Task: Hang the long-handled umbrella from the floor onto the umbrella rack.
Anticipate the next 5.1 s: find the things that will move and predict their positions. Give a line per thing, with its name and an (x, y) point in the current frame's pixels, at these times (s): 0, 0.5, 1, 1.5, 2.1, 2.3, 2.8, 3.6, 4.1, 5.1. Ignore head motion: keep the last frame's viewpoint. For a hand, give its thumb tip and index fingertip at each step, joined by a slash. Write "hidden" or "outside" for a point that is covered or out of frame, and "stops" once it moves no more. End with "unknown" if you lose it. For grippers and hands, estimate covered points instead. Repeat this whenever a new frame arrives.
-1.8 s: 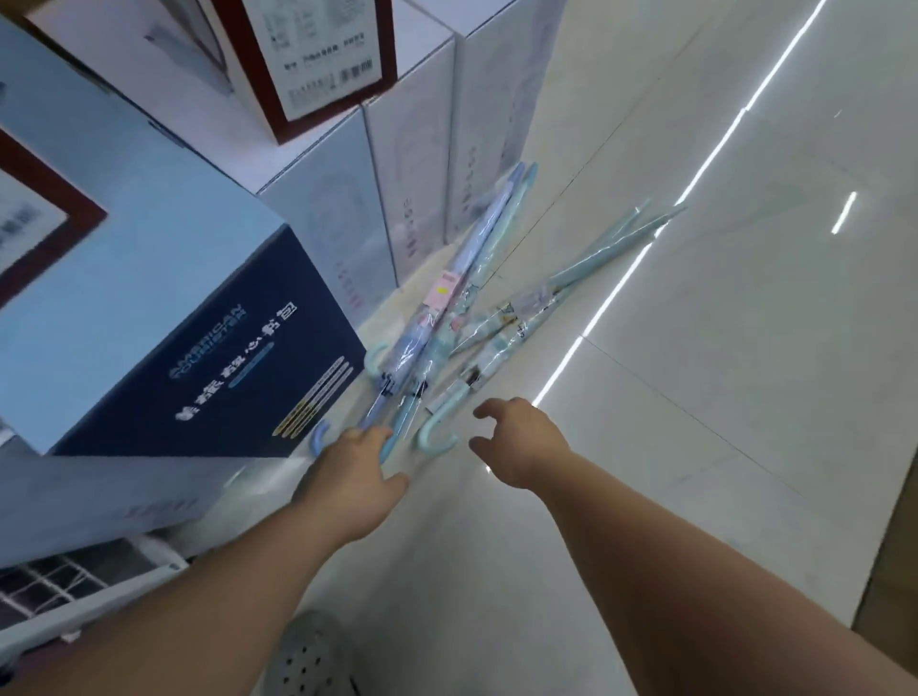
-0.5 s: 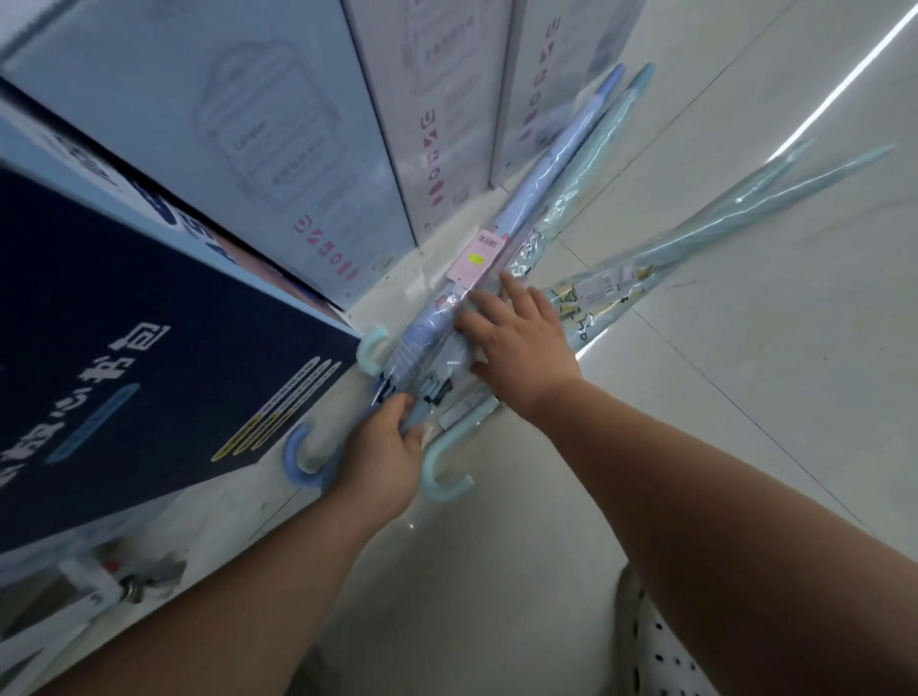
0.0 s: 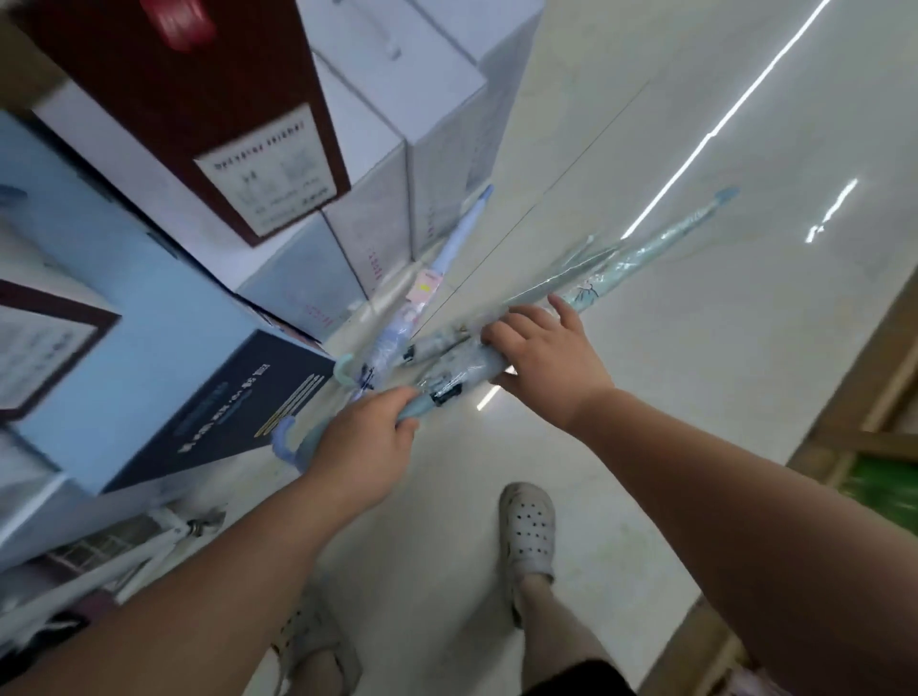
mint umbrella with blue handle and pink print: (524, 336) outside hidden hidden hidden hidden hidden hidden hidden hidden
right hand: (496, 378)/(494, 343) outside unknown

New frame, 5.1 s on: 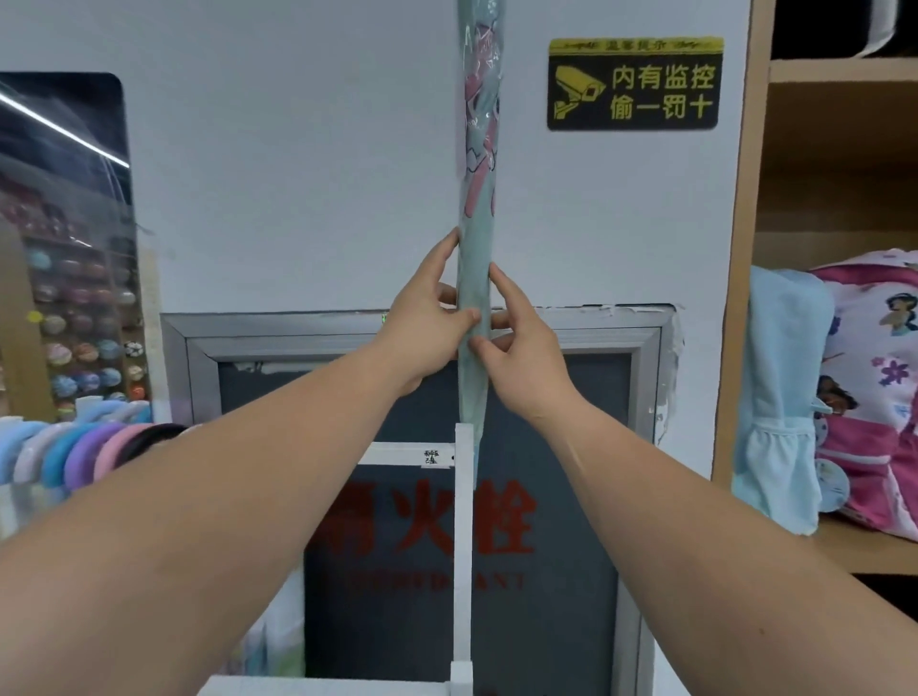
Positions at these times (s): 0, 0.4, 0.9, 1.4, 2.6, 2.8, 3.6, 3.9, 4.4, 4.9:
mint umbrella with blue handle and pink print: (482, 50) (415, 129) (339, 193) (339, 279) (336, 372) (331, 401) (327, 480) (296, 511) (295, 541) (280, 618)
left hand: (473, 313)/(461, 227) (416, 353)/(399, 274) (346, 323)/(318, 262) (346, 389)/(340, 323) (334, 362)/(331, 329) (336, 390)/(334, 352) (324, 379)/(328, 353) (329, 417)/(337, 395) (316, 412)/(328, 388) (293, 400)/(310, 391)
right hand: (476, 330)/(490, 260) (403, 358)/(428, 284) (350, 406)/(366, 321) (338, 349)/(351, 314) (339, 355)/(344, 347) (334, 329)/(345, 312) (334, 416)/(332, 410) (312, 296)/(338, 295) (288, 343)/(310, 326) (262, 439)/(297, 415)

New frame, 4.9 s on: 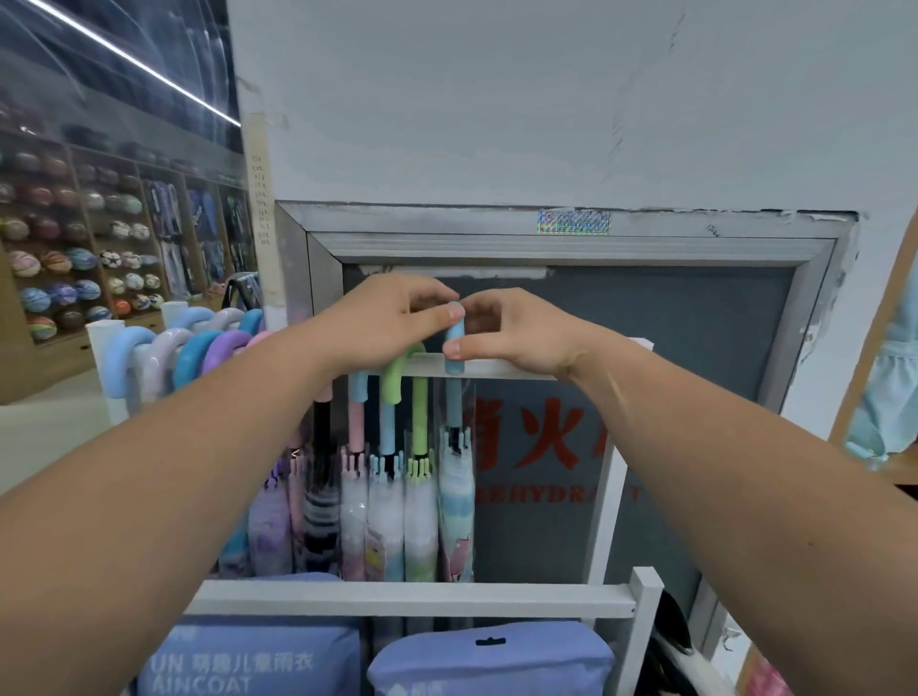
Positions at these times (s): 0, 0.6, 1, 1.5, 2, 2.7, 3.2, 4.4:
mint umbrella with blue handle and pink print: (456, 531) (458, 551) (472, 539) stops
left hand: (460, 307)/(463, 299) (468, 346)/(470, 336) (546, 380)/(524, 343) outside outside outside outside outside
right hand: (439, 350)/(444, 326) (452, 387)/(464, 361) (603, 434)/(605, 382) outside outside outside outside outside

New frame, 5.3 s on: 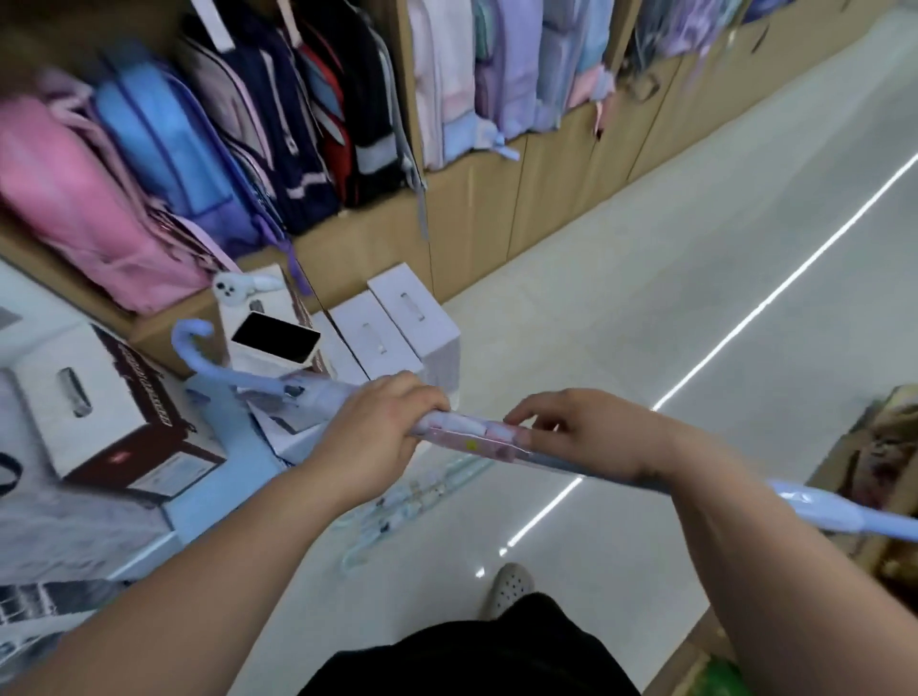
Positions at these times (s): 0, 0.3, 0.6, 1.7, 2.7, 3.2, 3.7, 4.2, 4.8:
lavender-blue umbrella: (480, 436) (351, 462) (83, 426) hidden hidden hidden hidden hidden hidden
left hand: (411, 436)/(445, 412) (266, 426)/(304, 400) (5, 496)/outside outside unknown
right hand: (507, 429)/(502, 422) (383, 481)/(366, 460) (135, 454)/(140, 421) unknown

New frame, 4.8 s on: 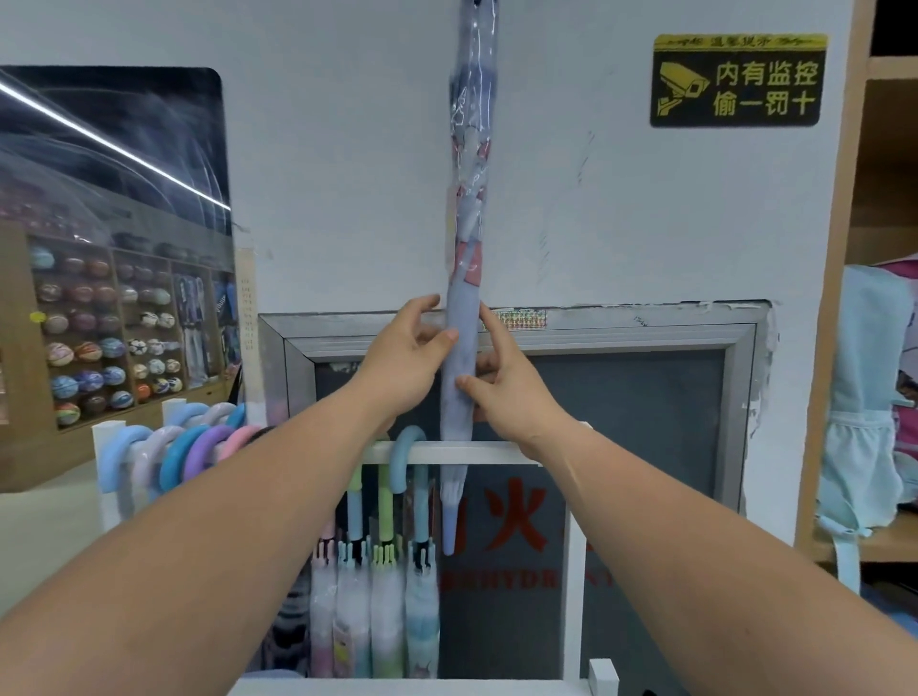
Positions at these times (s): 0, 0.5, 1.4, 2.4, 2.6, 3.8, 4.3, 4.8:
lavender-blue umbrella: (470, 179) (470, 223) (463, 371) (457, 491) (457, 499) (466, 584) (460, 647) (464, 650)
left hand: (453, 326)/(441, 294) (462, 273)/(440, 225) (468, 381)/(461, 359) (466, 389)/(464, 362) (468, 406)/(461, 381) (475, 379)/(472, 343) (471, 473)/(466, 429) (454, 480)/(448, 406)
right hand: (457, 374)/(474, 302) (458, 408)/(471, 324) (459, 347)/(462, 325) (458, 359)/(458, 339) (460, 381)/(452, 367) (482, 362)/(478, 344) (465, 431)/(466, 408) (461, 463)/(458, 428)

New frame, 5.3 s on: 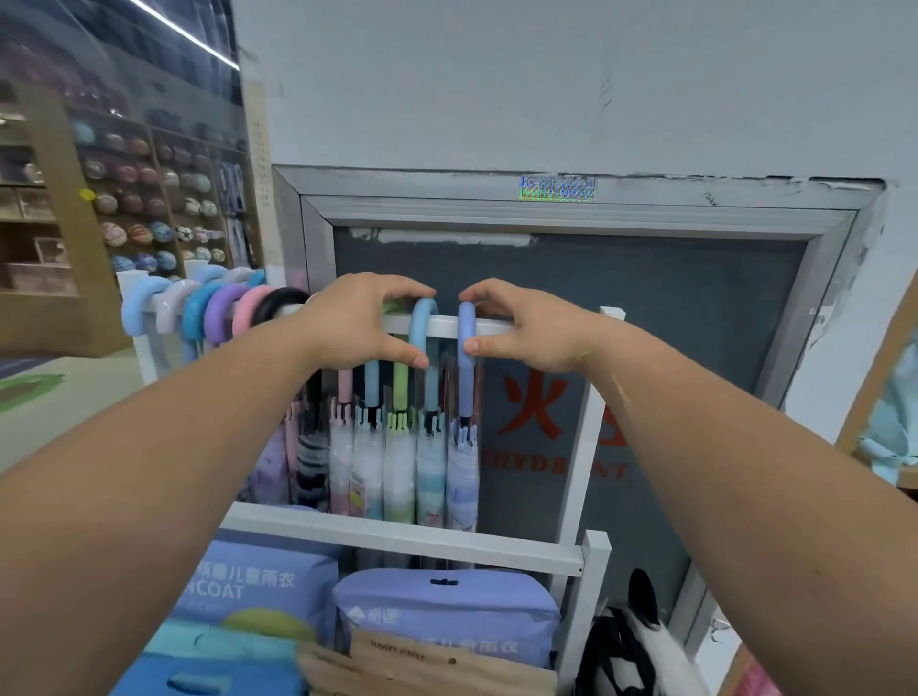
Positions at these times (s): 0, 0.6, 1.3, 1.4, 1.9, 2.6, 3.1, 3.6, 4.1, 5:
lavender-blue umbrella: (462, 509) (440, 519) hidden hidden hidden hidden hidden hidden hidden hidden
left hand: (429, 363)/(435, 291) (477, 423)/(481, 300) outside unknown
right hand: (463, 344)/(462, 299) (576, 384)/(592, 336) unknown

